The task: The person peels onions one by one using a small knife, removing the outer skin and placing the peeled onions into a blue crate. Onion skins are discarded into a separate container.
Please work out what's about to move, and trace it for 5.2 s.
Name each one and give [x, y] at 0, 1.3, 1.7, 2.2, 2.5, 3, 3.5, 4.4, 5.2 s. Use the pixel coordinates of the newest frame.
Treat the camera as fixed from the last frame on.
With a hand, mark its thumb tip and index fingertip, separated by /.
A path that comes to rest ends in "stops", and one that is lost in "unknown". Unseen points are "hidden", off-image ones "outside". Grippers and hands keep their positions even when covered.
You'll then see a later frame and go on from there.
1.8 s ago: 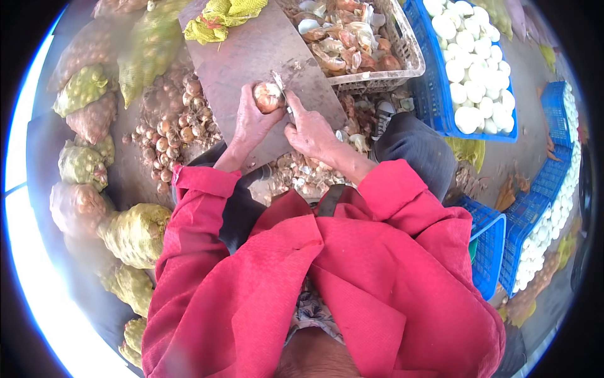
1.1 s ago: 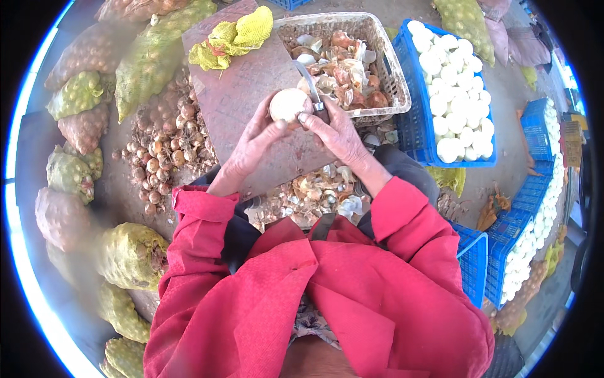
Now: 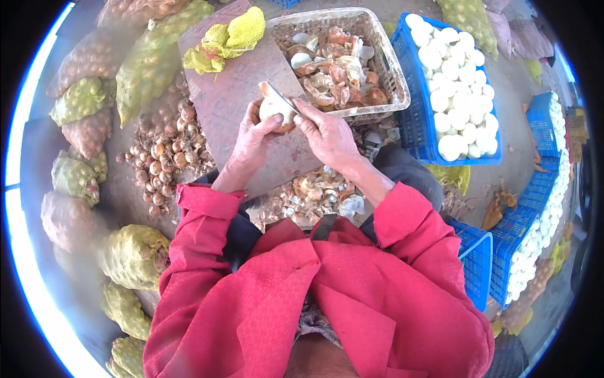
small knife: [288, 102] [333, 86] [291, 113] [302, 95] [287, 106] [310, 89] [316, 85] [311, 97] [338, 76]
round onion: [277, 112] [280, 115] [278, 108] [278, 104] [276, 105] [280, 104] [283, 108] [280, 106] [290, 114]
left hand: [277, 116]/[272, 100] [272, 127]/[275, 99] [283, 114]/[280, 100] [278, 108]/[277, 92] [281, 108]/[275, 95] [278, 111]/[276, 90] [280, 111]/[277, 94] [273, 115]/[279, 88] [284, 121]/[285, 97]
right hand: [299, 119]/[296, 98] [336, 103]/[340, 89] [296, 130]/[304, 99] [304, 115]/[303, 97] [296, 125]/[298, 96] [310, 114]/[308, 97] [318, 106]/[320, 102] [318, 119]/[316, 112] [332, 101]/[340, 83]

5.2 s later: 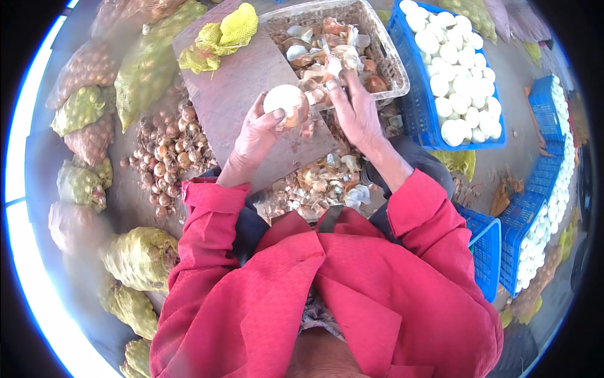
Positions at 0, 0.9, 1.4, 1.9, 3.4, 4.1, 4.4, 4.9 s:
small knife: [331, 64] [314, 95] [298, 93] [318, 95] [295, 104] [296, 96] [317, 95] [285, 98]
left hand: [279, 113]/[280, 90] [271, 107]/[272, 84] [281, 108]/[277, 87] [275, 119]/[275, 81] [279, 103]/[278, 86] [288, 107]/[285, 91] [276, 101]/[269, 84] [274, 97]/[276, 86]
right hand: [327, 90]/[335, 71] [317, 100]/[311, 108] [304, 110]/[301, 95] [319, 96]/[307, 105] [308, 122]/[311, 95] [306, 105]/[300, 99] [323, 94]/[313, 100] [293, 113]/[303, 88]

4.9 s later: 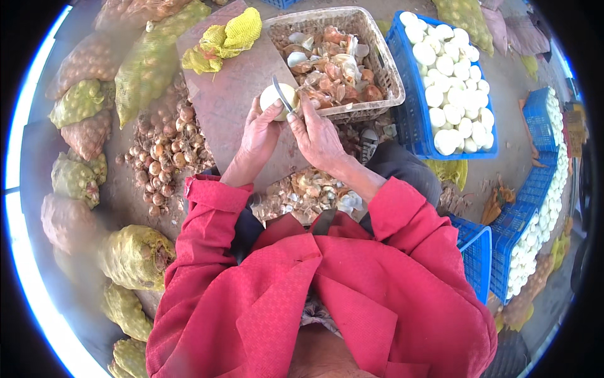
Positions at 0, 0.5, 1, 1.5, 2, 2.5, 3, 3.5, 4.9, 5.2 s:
small knife: [286, 102] [315, 91] [305, 94] [313, 101] [322, 108] [384, 93] [462, 85] [421, 60] [320, 86] [304, 95]
round onion: [278, 101] [276, 100] [277, 98] [276, 112] [298, 115] [360, 95] [450, 67] [423, 72] hidden hidden
left hand: [275, 101]/[277, 90] [268, 100]/[273, 88] [259, 96]/[278, 88] [257, 96]/[291, 97] [282, 106]/[298, 103] [301, 131]/[307, 131] [306, 142]/[307, 137] [309, 148]/[309, 140] [221, 148]/[223, 146] [192, 151]/[190, 150]
right hand: [293, 116]/[303, 93] [309, 98]/[307, 98] [300, 104]/[307, 92] [321, 94]/[332, 83] [308, 125]/[323, 93] [367, 94]/[366, 89] [449, 64]/[460, 71] [422, 74]/[429, 70] [311, 85]/[315, 72] [297, 110]/[305, 100]

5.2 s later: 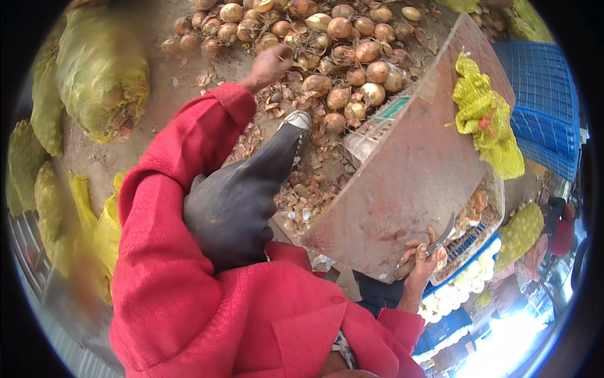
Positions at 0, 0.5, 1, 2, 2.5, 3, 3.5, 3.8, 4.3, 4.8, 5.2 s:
small knife: [438, 240] [431, 249] [434, 249] [439, 249] [438, 244] [427, 260] [396, 247] [396, 237] [401, 203] [440, 264] [448, 279]
onion with patchy brown skin: hidden hidden hidden hidden [243, 66] [371, 187] [392, 204] [393, 195] [391, 198] [438, 268] [434, 274]
left hand: [294, 61]/[293, 55] [189, 39]/[173, 39] [176, 45]/[160, 46] [253, 35]/[261, 13] [251, 69]/[247, 58] [365, 203]/[389, 155] [379, 218]/[406, 191] [378, 212]/[402, 180] [376, 212]/[405, 185] [426, 287]/[454, 245] [439, 283]/[447, 246]
right hand: [425, 245]/[430, 230] [428, 240]/[432, 232] [437, 245]/[438, 239] [430, 240]/[431, 236] [426, 238]/[427, 231] [416, 273]/[423, 250] [381, 260]/[391, 252] [381, 248]/[387, 245] [380, 222]/[388, 212] [431, 272]/[423, 258] [422, 291]/[448, 273]

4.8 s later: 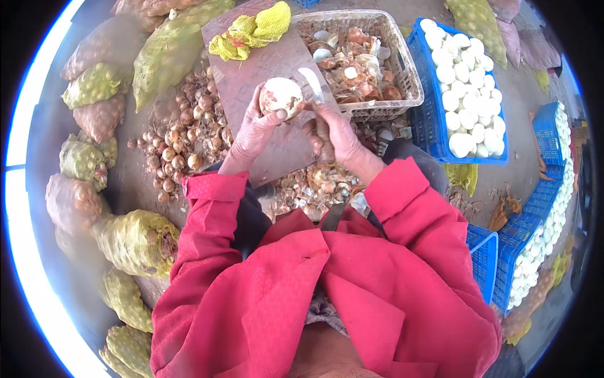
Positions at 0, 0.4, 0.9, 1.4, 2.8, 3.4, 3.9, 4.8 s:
small knife: [316, 93] [315, 87] [316, 110] [299, 128] [330, 94] [325, 95] [307, 98] [326, 85]
onion with patchy brown skin: [281, 98] [297, 102] [287, 116] [283, 121] [282, 102] [291, 91] [288, 85] [308, 100]
left hand: [283, 112]/[277, 82] [282, 100]/[292, 86] [294, 130]/[281, 95] [290, 137]/[272, 106] [293, 116]/[279, 88] [296, 97]/[286, 79] [291, 88]/[280, 73] [304, 102]/[304, 86]
right hand: [317, 103]/[304, 108] [307, 116]/[315, 86] [316, 124]/[324, 119] [305, 143]/[313, 141] [323, 107]/[327, 102] [319, 100]/[321, 110] [312, 118]/[318, 121] [324, 110]/[335, 106]

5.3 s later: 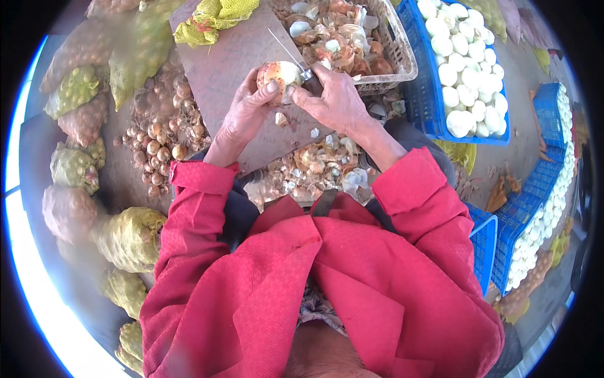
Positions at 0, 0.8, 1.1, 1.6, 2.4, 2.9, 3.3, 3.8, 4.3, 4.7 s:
small knife: [300, 67] [321, 62] [326, 61] [332, 56] [305, 81] [323, 66] [316, 72] [333, 66] [334, 61] [338, 56]
onion with patchy brown skin: [279, 82] [281, 84] [271, 83] [266, 80] [288, 95] [288, 93] [288, 90] [294, 87] [286, 81] [277, 76]
left hand: [272, 84]/[275, 65] [260, 78]/[282, 64] [240, 77]/[270, 65] [236, 71]/[284, 67] [295, 106]/[283, 71] [288, 96]/[288, 74] [288, 95]/[285, 71] [280, 79]/[291, 70] [274, 81]/[294, 70] [259, 81]/[278, 62]
right hand: [298, 94]/[315, 88] [315, 86]/[321, 82] [323, 85]/[330, 77] [323, 75]/[328, 65] [312, 105]/[319, 90] [319, 92]/[322, 86] [310, 98]/[318, 84] [318, 94]/[320, 80] [327, 86]/[328, 71] [324, 80]/[337, 61]

